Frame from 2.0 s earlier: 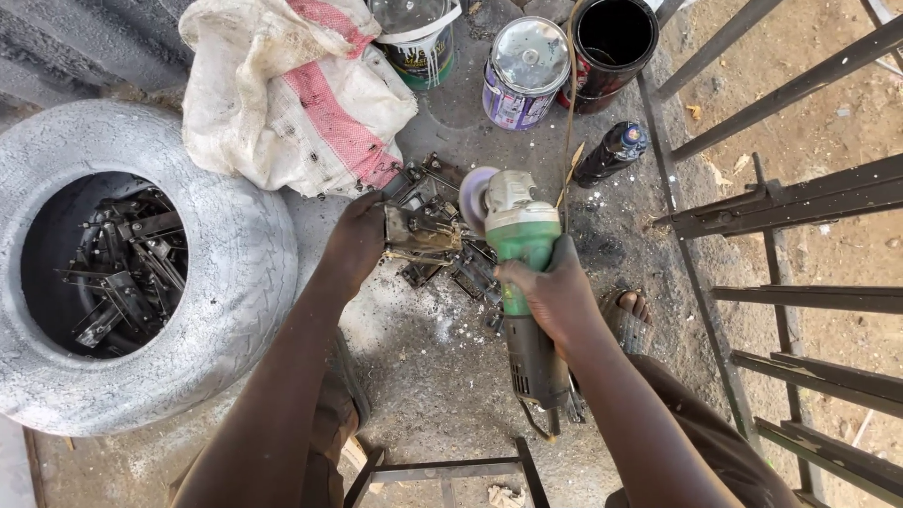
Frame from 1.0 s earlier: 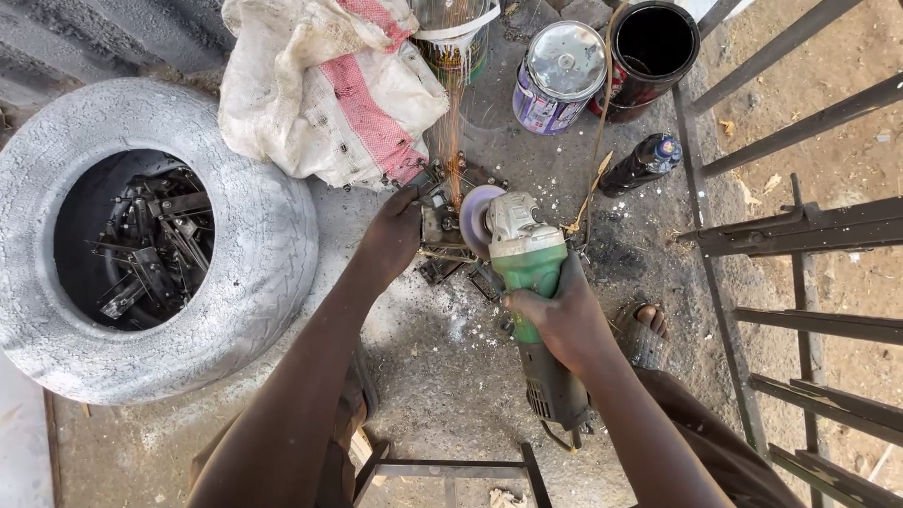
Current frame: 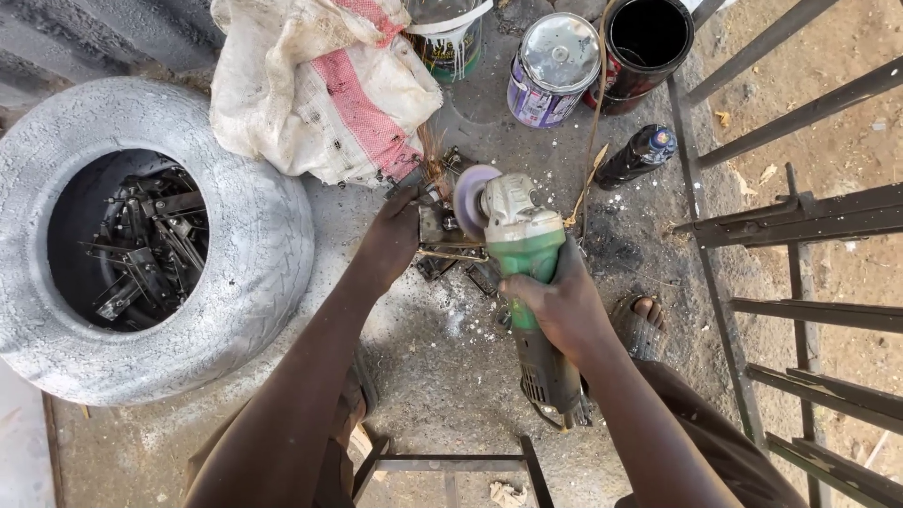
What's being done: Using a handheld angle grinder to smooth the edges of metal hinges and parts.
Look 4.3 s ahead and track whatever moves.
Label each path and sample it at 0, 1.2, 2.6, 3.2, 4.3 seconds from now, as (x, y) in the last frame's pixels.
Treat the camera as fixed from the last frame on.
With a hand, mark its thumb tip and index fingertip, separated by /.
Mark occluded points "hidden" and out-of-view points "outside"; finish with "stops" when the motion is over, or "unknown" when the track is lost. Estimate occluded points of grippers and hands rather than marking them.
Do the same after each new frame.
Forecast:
left hand: (414, 200)/(426, 185) (400, 179)/(414, 175) (397, 183)/(409, 182) (401, 185)/(414, 171) (412, 203)/(412, 195)
right hand: (487, 290)/(520, 249) (508, 274)/(551, 242) (511, 282)/(553, 252) (497, 281)/(540, 251) (489, 300)/(526, 255)

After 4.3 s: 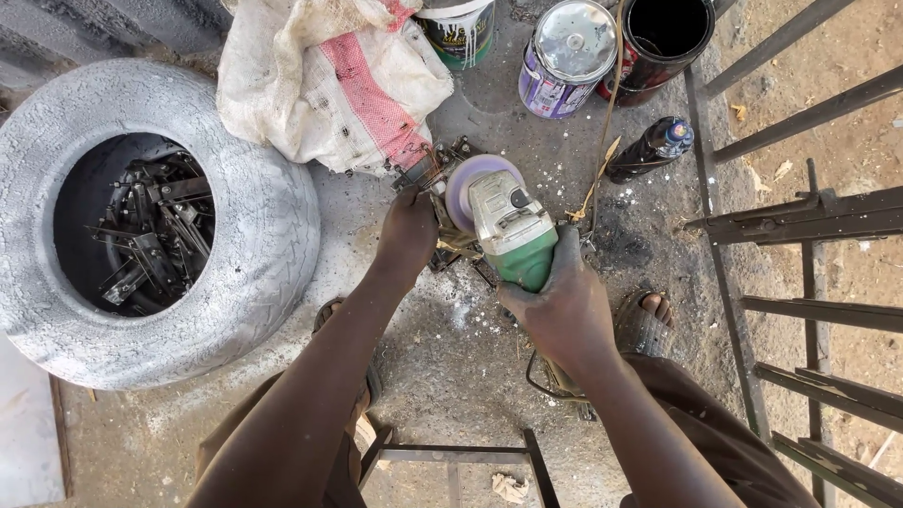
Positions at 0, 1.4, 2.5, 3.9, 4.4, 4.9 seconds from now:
green angle grinder: (525, 260) (528, 260) (535, 261) (538, 256) (582, 242) (561, 241)
welded metal hinge: (449, 226) (442, 233) (443, 204) (445, 205) (453, 189) (431, 203)
left hand: (422, 190)/(421, 182) (420, 203)/(431, 210) (429, 188)/(439, 192) (421, 187)/(444, 194) (405, 180)/(416, 186) (419, 164)/(424, 187)
right hand: (500, 291)/(540, 247) (520, 287)/(549, 233) (488, 281)/(529, 236) (500, 277)/(533, 243) (537, 242)/(576, 226) (521, 248)/(557, 235)

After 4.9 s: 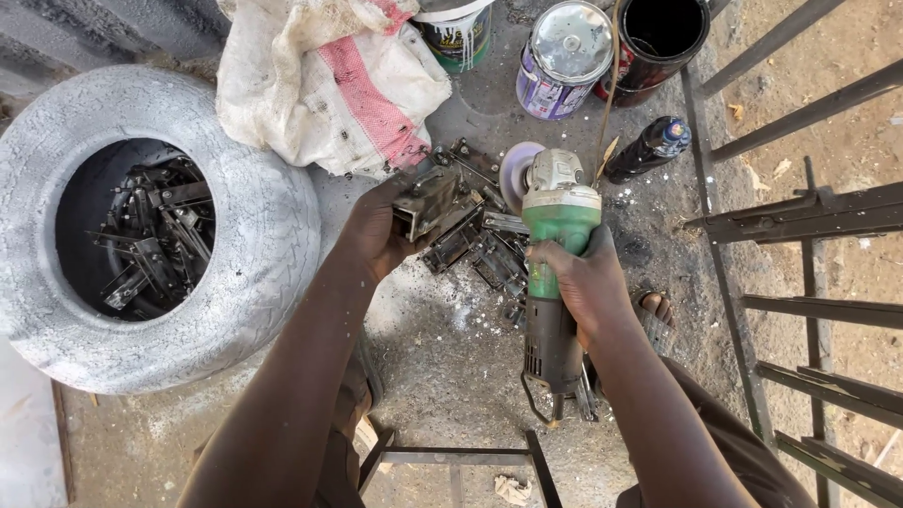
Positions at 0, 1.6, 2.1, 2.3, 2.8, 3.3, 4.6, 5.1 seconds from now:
green angle grinder: (559, 240) (760, 284) (816, 289) (797, 283) (661, 263) (504, 268) (499, 269) (493, 276)
long dark metal hinge: (586, 399) (586, 399) (583, 352) (576, 358) (468, 341) (332, 240) (372, 179) (372, 173)
left hand: (417, 165)/(423, 188) (529, 349)/(529, 328) (581, 360)/(594, 357) (589, 377)/(587, 384) (453, 329)/(444, 327) (316, 165)/(368, 180) (398, 141)/(418, 156) (397, 151)/(415, 147)
right hand: (519, 247)/(556, 234) (720, 304)/(760, 253) (763, 299)/(807, 249) (750, 298)/(796, 245) (628, 270)/(647, 236) (481, 268)/(496, 256) (476, 294)/(493, 248) (473, 299)/(485, 257)

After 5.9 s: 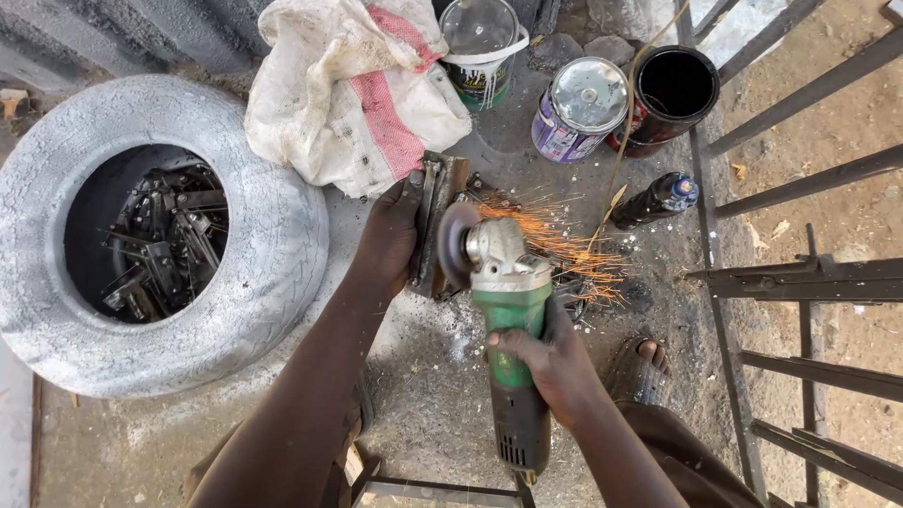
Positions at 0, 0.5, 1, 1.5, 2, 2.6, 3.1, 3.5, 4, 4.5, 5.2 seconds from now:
green angle grinder: (512, 319) (515, 304) (520, 300) (513, 312) (518, 302) (539, 284) (531, 295) (536, 299) (530, 313) (525, 310) (512, 304)
long dark metal hinge: (437, 224) (441, 236) (441, 222) (435, 226) (432, 229) (441, 226) (442, 236) (448, 240) (446, 241) (441, 248) (425, 249)
left hand: (422, 174)/(444, 188) (437, 190)/(452, 197) (426, 169)/(444, 177) (421, 171)/(442, 182) (417, 169)/(439, 181) (430, 171)/(456, 181) (427, 174)/(447, 200) (438, 180)/(456, 208) (442, 180)/(464, 195) (440, 195)/(457, 202) (420, 208)/(437, 210)
right hand: (492, 340)/(503, 296) (497, 326)/(508, 292) (483, 320)/(507, 297) (473, 328)/(499, 297) (478, 320)/(502, 295) (500, 300)/(526, 278) (494, 310)/(519, 284) (503, 311)/(525, 286) (498, 332)/(516, 298) (493, 331)/(510, 298) (470, 332)/(504, 281)

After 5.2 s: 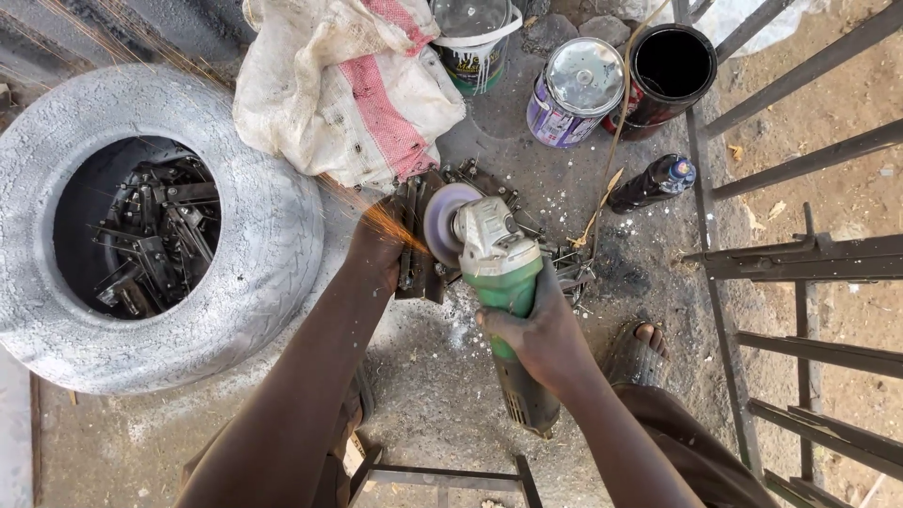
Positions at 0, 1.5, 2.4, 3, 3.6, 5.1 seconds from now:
left hand: (412, 196)/(430, 198) (414, 196)/(425, 194) (413, 197)/(420, 191) (417, 203)/(420, 196) (430, 209)/(430, 200) (381, 236)/(397, 234)
right hand: (466, 320)/(499, 268) (484, 326)/(510, 270) (494, 335)/(518, 268) (489, 325)/(514, 263) (484, 317)/(520, 263) (488, 316)/(518, 261)

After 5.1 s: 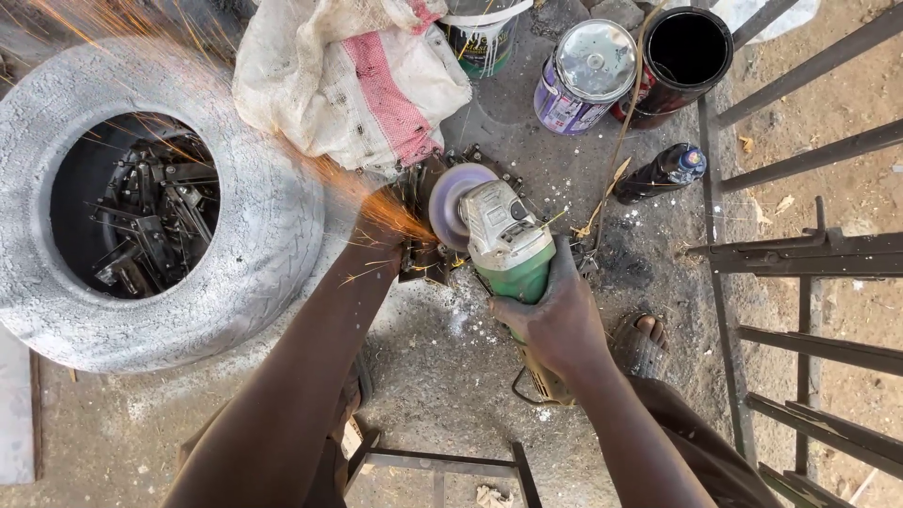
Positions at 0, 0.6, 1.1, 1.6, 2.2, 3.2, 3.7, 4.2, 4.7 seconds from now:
green angle grinder: (518, 277) (522, 278) (524, 275) (527, 277) (528, 277) (522, 277) (520, 276) (523, 271) (552, 255)
long dark metal hinge: (422, 223) (423, 219) (422, 215) (424, 218) (425, 219) (426, 220) (420, 218) (403, 190) (438, 217)
left hand: (384, 222)/(400, 221) (376, 231)/(393, 229) (374, 231)/(390, 228) (372, 233)/(388, 231) (375, 238)/(392, 236) (376, 232)/(393, 232) (377, 162)/(398, 166) (373, 147)/(402, 155) (420, 164)/(436, 199)
right hand: (492, 307)/(524, 252) (494, 311)/(528, 257) (499, 308)/(530, 249) (503, 310)/(530, 247) (508, 308)/(532, 252) (502, 309)/(527, 252) (504, 312)/(527, 255) (497, 306)/(531, 247) (516, 276)/(563, 232)

